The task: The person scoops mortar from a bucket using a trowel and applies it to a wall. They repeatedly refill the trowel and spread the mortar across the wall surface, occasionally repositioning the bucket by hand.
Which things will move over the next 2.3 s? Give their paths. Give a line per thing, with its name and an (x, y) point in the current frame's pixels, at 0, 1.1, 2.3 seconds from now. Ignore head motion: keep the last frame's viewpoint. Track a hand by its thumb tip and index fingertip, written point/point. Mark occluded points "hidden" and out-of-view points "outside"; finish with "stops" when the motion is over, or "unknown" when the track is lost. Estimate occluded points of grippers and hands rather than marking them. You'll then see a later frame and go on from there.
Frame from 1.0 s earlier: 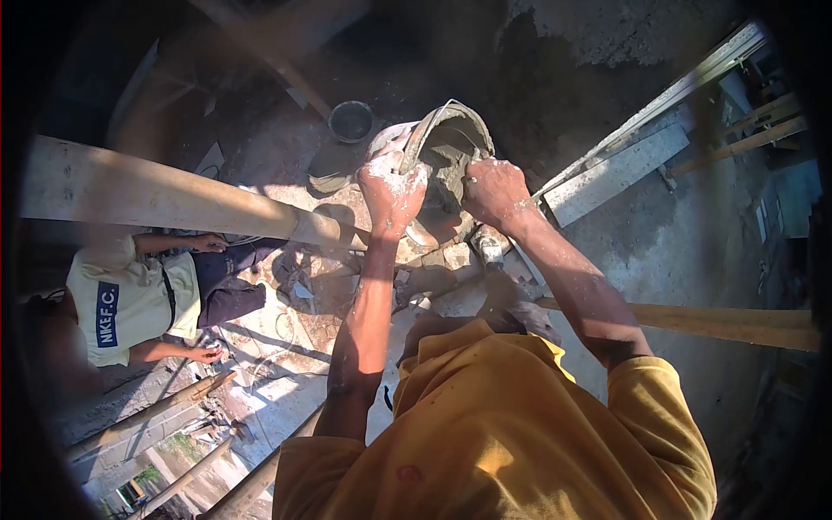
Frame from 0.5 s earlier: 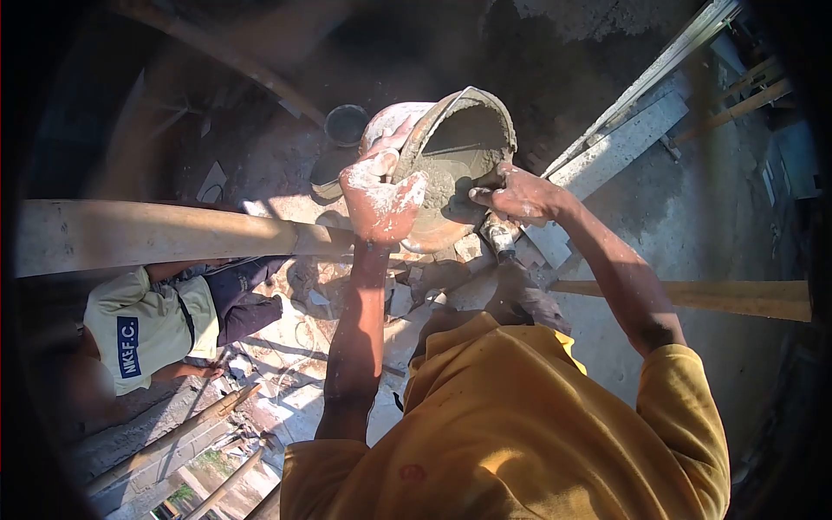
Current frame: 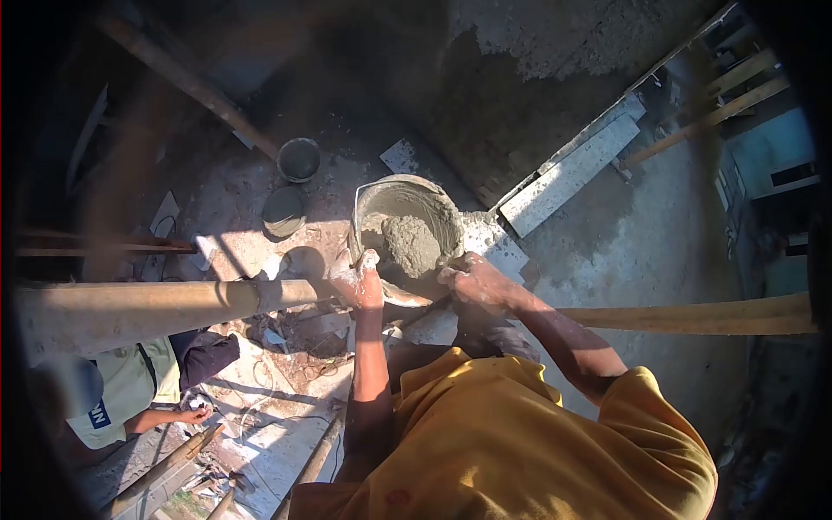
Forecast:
mortar-stained white bucket: (406, 237) (417, 247) (489, 226)
mortar trowel: (417, 248) (497, 217) (486, 245)
left hand: (366, 254)/(366, 248) (380, 259)/(379, 251) (477, 251)/(485, 221)
right hand: (446, 274)/(447, 267) (538, 239)/(533, 224) (488, 267)/(495, 264)

